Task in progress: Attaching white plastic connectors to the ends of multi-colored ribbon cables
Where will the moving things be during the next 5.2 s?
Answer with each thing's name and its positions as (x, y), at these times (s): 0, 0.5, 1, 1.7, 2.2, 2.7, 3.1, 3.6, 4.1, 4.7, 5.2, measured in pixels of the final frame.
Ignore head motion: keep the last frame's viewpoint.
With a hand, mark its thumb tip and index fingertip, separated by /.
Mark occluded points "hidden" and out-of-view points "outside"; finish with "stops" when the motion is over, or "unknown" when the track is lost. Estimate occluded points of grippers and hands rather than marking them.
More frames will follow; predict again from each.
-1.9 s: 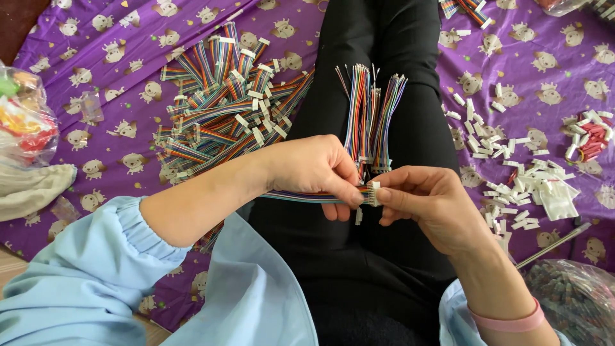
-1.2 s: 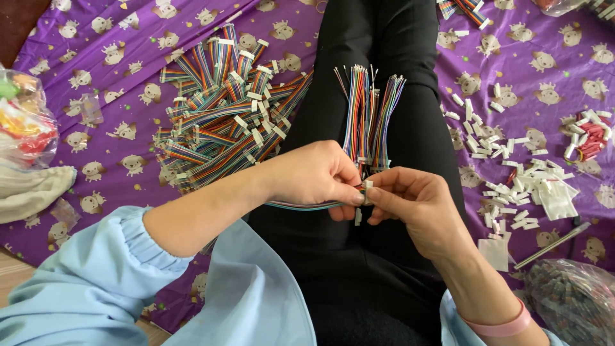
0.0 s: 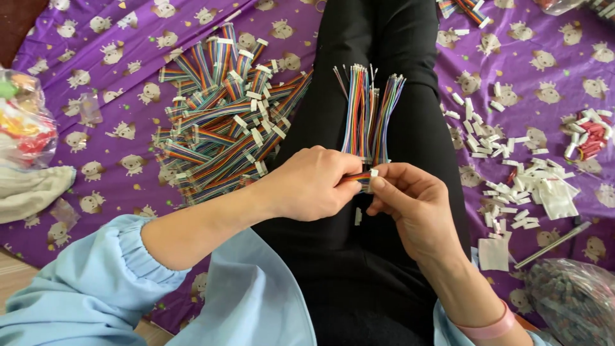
rainbow ribbon cable: (354, 180) (333, 195) (332, 193) (287, 159) hidden hidden hidden hidden hidden hidden hidden
rainbow ribbon cable: (353, 113) (353, 113) (353, 113) (353, 113) (353, 113) (360, 115) (365, 126) (373, 109) (354, 122) (350, 194) (357, 197)
left hand: (357, 181)/(338, 191) (360, 174)/(349, 183) (352, 172)/(344, 182) (365, 180)/(361, 174) (290, 160)/(285, 152) (359, 152)/(344, 157) (370, 156)/(381, 159) (385, 170)/(392, 173) (373, 130)/(381, 135) (404, 158)/(394, 166) (402, 171)/(400, 168)
right hand: (372, 180)/(372, 175) (375, 181)/(374, 177) (369, 184)/(369, 180) (380, 172)/(376, 173) (362, 224)/(363, 206) (373, 191)/(365, 179) (377, 183)/(381, 205) (368, 184)/(367, 201) (361, 186)/(367, 208) (403, 136)/(391, 134) (410, 137)/(393, 139)

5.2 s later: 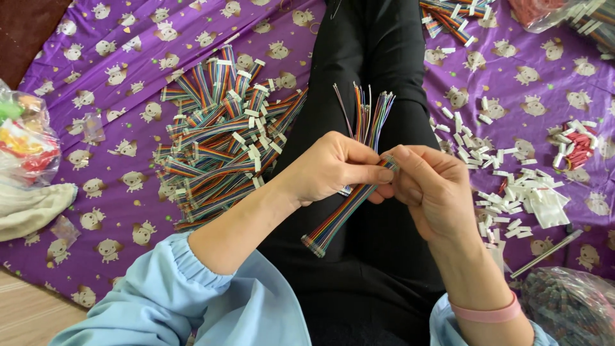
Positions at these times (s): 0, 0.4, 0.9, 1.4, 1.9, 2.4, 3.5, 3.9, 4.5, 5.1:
rainbow ribbon cable: (350, 205) (342, 200) (343, 186) (334, 189) (334, 189) (328, 183) (316, 170) (315, 169) (312, 171) (310, 177)
white plastic connector: hidden hidden hidden hidden hidden hidden (392, 158) (392, 156) (387, 161) (378, 165)
left hand: (393, 179)/(392, 177) (387, 178)/(386, 175) (387, 167)/(390, 167) (373, 181)/(377, 181) (379, 178)/(382, 179) (381, 171)/(382, 172) (378, 172)/(377, 175) (379, 171)/(377, 171) (375, 176)/(373, 174) (370, 178)/(368, 179)
right hand: (399, 147)/(384, 150) (383, 147)/(374, 149) (396, 147)/(382, 149) (378, 176)/(376, 144) (379, 176)/(369, 156) (387, 163)/(380, 152) (400, 160)/(389, 149) (401, 159)/(390, 149) (394, 162)/(386, 153) (376, 165)/(377, 158)

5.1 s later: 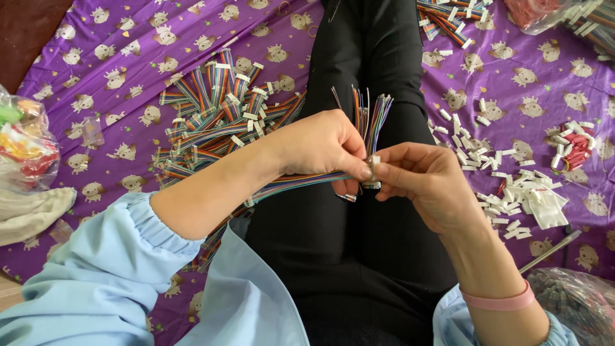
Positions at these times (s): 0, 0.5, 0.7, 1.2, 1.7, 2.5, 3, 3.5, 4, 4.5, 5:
rainbow ribbon cable: (307, 180) (320, 176) (341, 175) (318, 171) (364, 173) (369, 168) (370, 168) (361, 162) hidden hidden hidden
rainbow ribbon cable: (375, 133) (375, 133) (375, 133) (375, 133) (375, 133) (375, 133) (375, 133) (375, 133) (375, 133) (374, 139) (387, 125)
handful of white connectors: hidden hidden hidden hidden hidden hidden hidden hidden (512, 186) (500, 189) (515, 165)
left hand: (367, 180)/(365, 182) (365, 171)/(362, 184) (368, 170)/(359, 187) (358, 159)/(361, 166) (362, 159)/(346, 166) (363, 172)/(364, 184) (369, 173)/(368, 185) (365, 165)/(357, 175) (267, 143)/(267, 141) (372, 184)/(367, 167) (359, 130)/(360, 140)
right hand: (373, 167)/(375, 161) (371, 170)/(374, 159) (373, 171)/(375, 160) (379, 166)/(378, 161) (381, 168)/(377, 163) (379, 166)/(380, 160) (381, 167)/(382, 162) (380, 164)/(382, 160) (502, 165)/(502, 166) (496, 185)/(491, 197) (526, 144)/(523, 145)

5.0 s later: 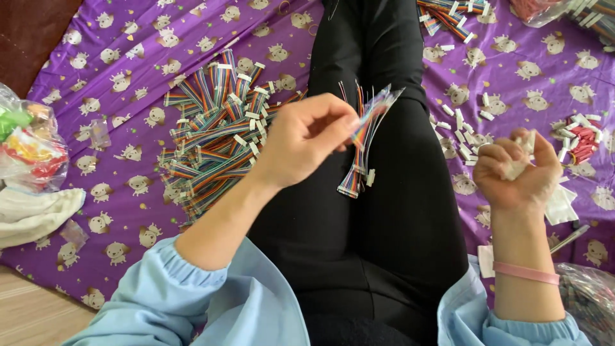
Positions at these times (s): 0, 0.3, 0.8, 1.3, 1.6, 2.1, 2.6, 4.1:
rainbow ribbon cable: (371, 113) (355, 86) (390, 103) (354, 102) (336, 120) (326, 131) (338, 184) (332, 192)
handful of white connectors: (517, 159) (431, 164) (399, 200) (389, 192) (384, 187) (384, 194) (421, 155) (416, 161)
left hand: (357, 125)/(358, 135) (332, 106)/(336, 88) (360, 155)/(354, 121) (370, 156)/(378, 148) (357, 135)/(364, 137) (322, 76)/(337, 80) (383, 163)/(381, 168) (380, 170)/(377, 179)
right hand: (528, 138)/(525, 139) (430, 133)/(413, 137) (372, 159)/(366, 157) (361, 177)/(359, 177) (353, 188)/(356, 195) (351, 194)/(357, 206) (384, 142)/(379, 138) (377, 156)/(378, 151)

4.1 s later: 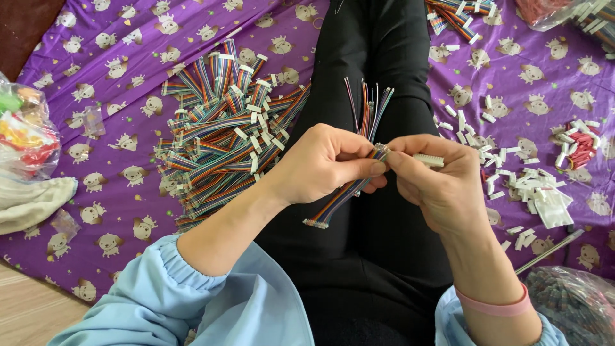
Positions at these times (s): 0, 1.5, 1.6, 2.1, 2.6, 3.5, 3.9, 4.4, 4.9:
rainbow ribbon cable: (344, 192) (346, 198) (346, 198) (343, 202) (339, 199) (339, 199) (334, 201) (334, 176) (337, 191)
handful of white connectors: (428, 162) (416, 192) (415, 192) (414, 197) (420, 175) (406, 199) (423, 176) (400, 189) (401, 202)
left hand: (391, 171)/(387, 180) (389, 180)/(389, 179) (388, 179)/(388, 180) (385, 180)/(386, 178) (382, 179)/(382, 180) (380, 181)/(379, 184) (385, 177)/(383, 180) (369, 161)/(373, 166) (374, 184)/(376, 184)
right hand: (388, 156)/(389, 151) (391, 149)/(381, 154) (391, 149)/(381, 155) (395, 147)/(382, 160) (385, 155)/(382, 162) (392, 150)/(375, 158) (387, 148)/(380, 151) (407, 158)/(370, 147) (381, 174)/(373, 167)

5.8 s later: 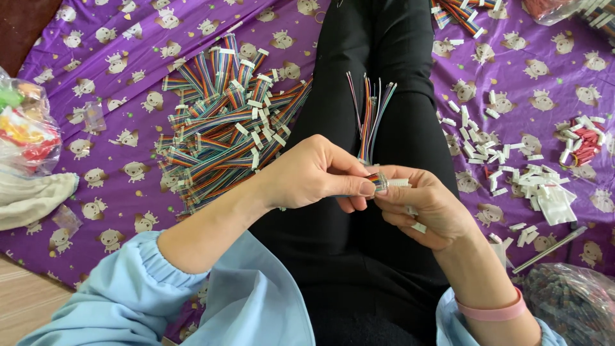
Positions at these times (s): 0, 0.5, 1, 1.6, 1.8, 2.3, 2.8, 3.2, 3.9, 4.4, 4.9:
rainbow ribbon cable: (336, 195) (317, 193) (313, 192) (309, 190) (307, 190) (363, 181) (341, 193) (356, 166) (324, 163) hidden hidden
handful of white connectors: (408, 205) (420, 204) (418, 204) (412, 198) (410, 199) (414, 194) (405, 194) (414, 192) (420, 199) (430, 186) (412, 230)
white plastic connector: (383, 181) (381, 185) (376, 186) (370, 185) (368, 186) (376, 178) (369, 180) (383, 167) (388, 165) hidden hidden
left hand: (374, 190)/(375, 192) (367, 198)/(367, 199) (361, 199)/(362, 201) (358, 196)/(357, 199) (359, 195)/(357, 197) (358, 188)/(362, 200) (361, 184)/(361, 199) (364, 170)/(351, 181) (371, 169)/(353, 174) (311, 138)/(304, 136) (351, 172)/(340, 171)
right hand: (374, 190)/(366, 179) (385, 191)/(377, 177) (380, 189)/(372, 176) (372, 187)/(372, 180) (372, 188)/(373, 180) (374, 182)/(377, 174) (368, 183)/(372, 174) (379, 170)/(381, 164) (391, 166)/(389, 163) (431, 136)/(401, 155) (372, 172)/(368, 198)

